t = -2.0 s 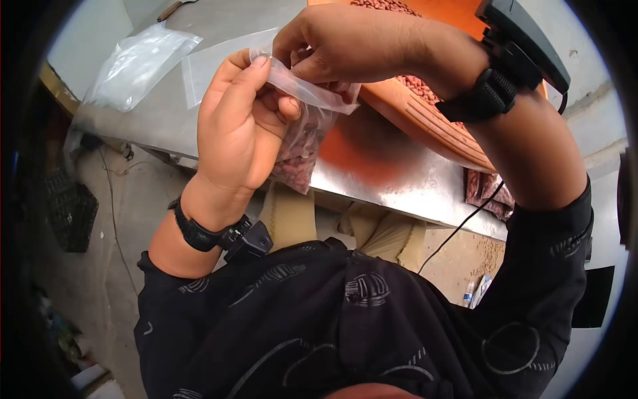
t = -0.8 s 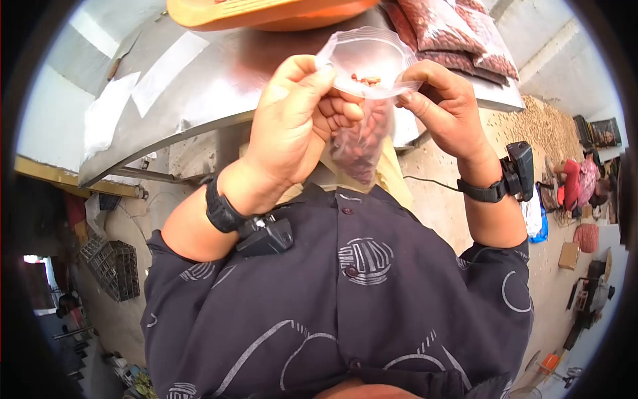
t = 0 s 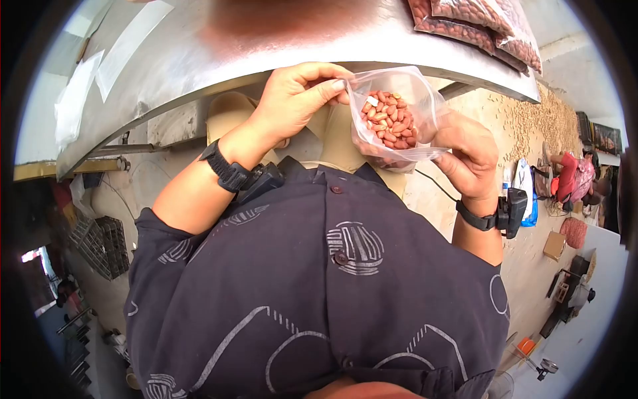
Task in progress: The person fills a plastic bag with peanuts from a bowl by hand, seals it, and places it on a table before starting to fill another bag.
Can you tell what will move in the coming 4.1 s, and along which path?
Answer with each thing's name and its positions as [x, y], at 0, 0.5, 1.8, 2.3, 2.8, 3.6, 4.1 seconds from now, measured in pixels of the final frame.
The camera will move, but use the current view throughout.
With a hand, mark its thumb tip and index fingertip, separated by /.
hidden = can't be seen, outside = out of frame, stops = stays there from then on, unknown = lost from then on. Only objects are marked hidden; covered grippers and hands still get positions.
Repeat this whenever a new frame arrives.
clear zip bag filled with peanuts: [391, 120] [397, 119] [403, 121] [407, 115] [359, 73] [429, 137] [418, 122]
left hand: [340, 85]/[353, 79] [335, 88]/[345, 84] [341, 89]/[347, 84] [415, 97]/[437, 60] [450, 116]/[448, 108] [442, 109]/[442, 101] [408, 92]/[406, 83]
right hand: [430, 153]/[434, 145] [451, 131]/[456, 114] [468, 119]/[465, 115] [456, 117]/[454, 114] [458, 122]/[458, 118] [461, 123]/[460, 121] [465, 122]/[464, 118]

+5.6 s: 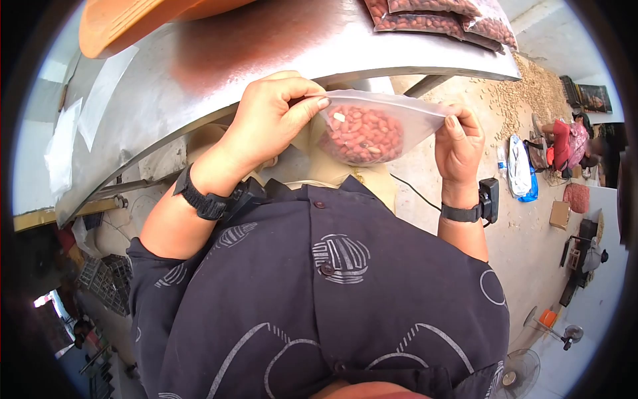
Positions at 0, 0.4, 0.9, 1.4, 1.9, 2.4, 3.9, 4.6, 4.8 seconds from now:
clear zip bag filled with peanuts: [369, 128] [346, 148] [353, 145] [360, 142] [360, 139] [359, 138] [410, 140] [364, 136] [361, 133]
left hand: [322, 102]/[322, 97] [328, 129]/[330, 120] [322, 134]/[316, 129] [315, 127]/[311, 126] [323, 123]/[316, 123] [320, 123]/[314, 125] [399, 128]/[393, 119] [299, 107]/[296, 104] [294, 108]/[290, 104]
right hand: [446, 121]/[446, 108] [359, 133]/[364, 124] [387, 130]/[392, 129] [427, 123]/[428, 116] [408, 121]/[411, 115] [411, 117]/[414, 114] [419, 124]/[417, 122] [433, 117]/[428, 116] [438, 114]/[427, 111]

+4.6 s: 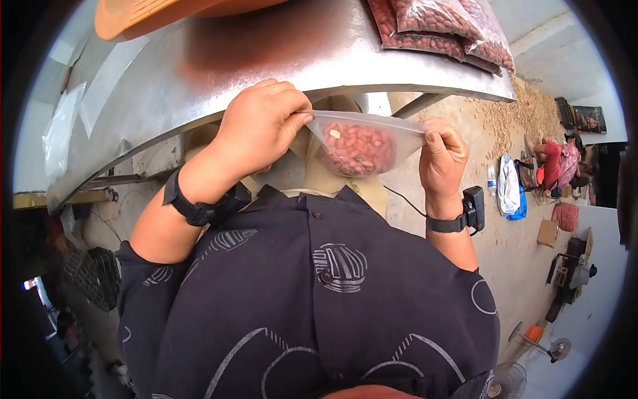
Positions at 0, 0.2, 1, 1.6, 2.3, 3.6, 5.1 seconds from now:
clear zip bag filled with peanuts: [361, 145] [360, 141] [374, 144] [393, 136] [413, 118] [468, 5] outside
clear zip bag: [110, 85] [110, 85] [110, 85] [110, 85] [110, 85] [110, 85] [91, 86]
left hand: [303, 114]/[300, 110] [299, 114]/[295, 110] [348, 141]/[351, 114] [360, 188]/[363, 117] [400, 182]/[395, 68] [216, 129]/[208, 76] [82, 120]/[82, 118]
right hand: [426, 132]/[422, 130] [431, 129]/[421, 126] [392, 173]/[391, 119] [384, 183]/[409, 124] [441, 170]/[425, 118] outside [338, 66]/[328, 58]

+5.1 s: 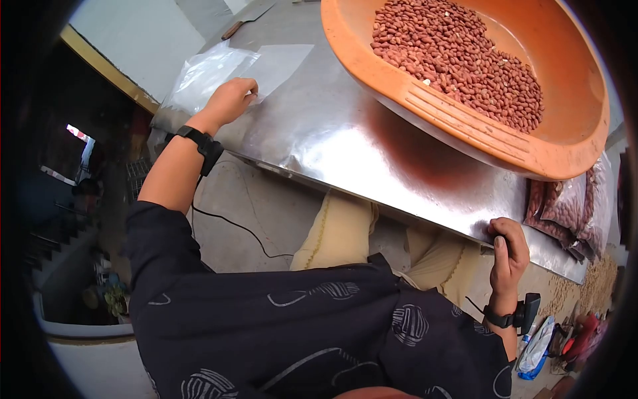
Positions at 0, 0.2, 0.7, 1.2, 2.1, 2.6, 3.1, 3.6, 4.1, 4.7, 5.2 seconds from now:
clear zip bag: [274, 70] [263, 92] [389, 223] [341, 195] [263, 72] [304, 88] [305, 98] [310, 105] [312, 108] [331, 120] [340, 137]
left hand: [252, 94]/[252, 93] [265, 83]/[260, 84] [409, 182]/[409, 170] [281, 147]/[301, 130] [201, 46]/[196, 45] [260, 80]/[265, 61] [266, 86]/[271, 71] [265, 87]/[272, 74] [277, 99]/[271, 65] [308, 76]/[294, 69] [312, 75]/[304, 66]
right hand: [499, 238]/[496, 225] [499, 239]/[496, 227] [407, 233]/[409, 189] [412, 173]/[389, 142] outside outside [385, 33]/[385, 22] [427, 97]/[427, 82] [457, 96]/[453, 99] [455, 48]/[457, 48] [365, 64]/[368, 66]

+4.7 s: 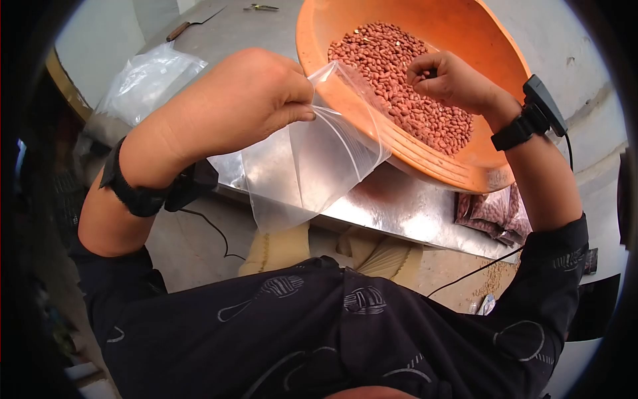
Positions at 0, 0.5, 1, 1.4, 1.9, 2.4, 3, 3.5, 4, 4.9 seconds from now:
clear zip bag: [311, 150] [322, 169] [291, 172] [274, 106] [284, 79] [294, 87] [295, 107] [312, 112] [297, 125] [322, 90]
left hand: [307, 113]/[293, 103] [315, 115]/[308, 104] [312, 96]/[310, 84] [263, 38]/[262, 30] [234, 26]/[248, 21] [254, 53]/[270, 44] [271, 69]/[278, 59] [296, 65]/[296, 57] [294, 69]/[294, 63] [292, 50]/[296, 44]
right hand: [415, 89]/[416, 90] [352, 106]/[352, 107] [299, 104]/[293, 103] [302, 68]/[277, 36] [370, 36]/[363, 29] [345, 87]/[341, 72] [391, 98]/[390, 96] [343, 46]/[329, 46] [293, 78]/[286, 75] [381, 123]/[376, 112]

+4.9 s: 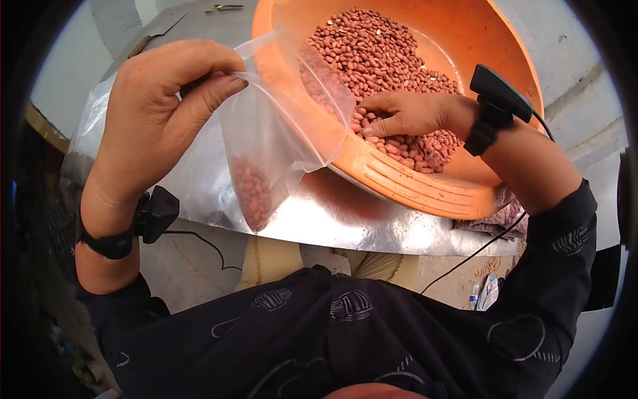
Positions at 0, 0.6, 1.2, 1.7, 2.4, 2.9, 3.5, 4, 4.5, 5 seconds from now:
clear zip bag: [279, 130] [270, 151] [259, 170] [266, 163] [266, 147] [254, 179] [250, 187] [249, 204] [257, 190] [265, 147]
left hand: [230, 80]/[233, 70] [222, 91]/[224, 77] [232, 93]/[234, 78] [223, 95]/[226, 84] [223, 87]/[242, 78] [236, 135]/[230, 130] [230, 140]/[222, 132] [243, 138]/[234, 127] [233, 119]/[226, 114] [217, 130]/[222, 108]
right hand: [366, 134]/[360, 117] [383, 79]/[390, 86] [244, 110]/[242, 105] [374, 79]/[374, 76] [383, 141]/[374, 138] [387, 98]/[394, 95] [408, 85]/[410, 87] [262, 129]/[270, 125] [240, 112]/[239, 108] [425, 71]/[417, 45]

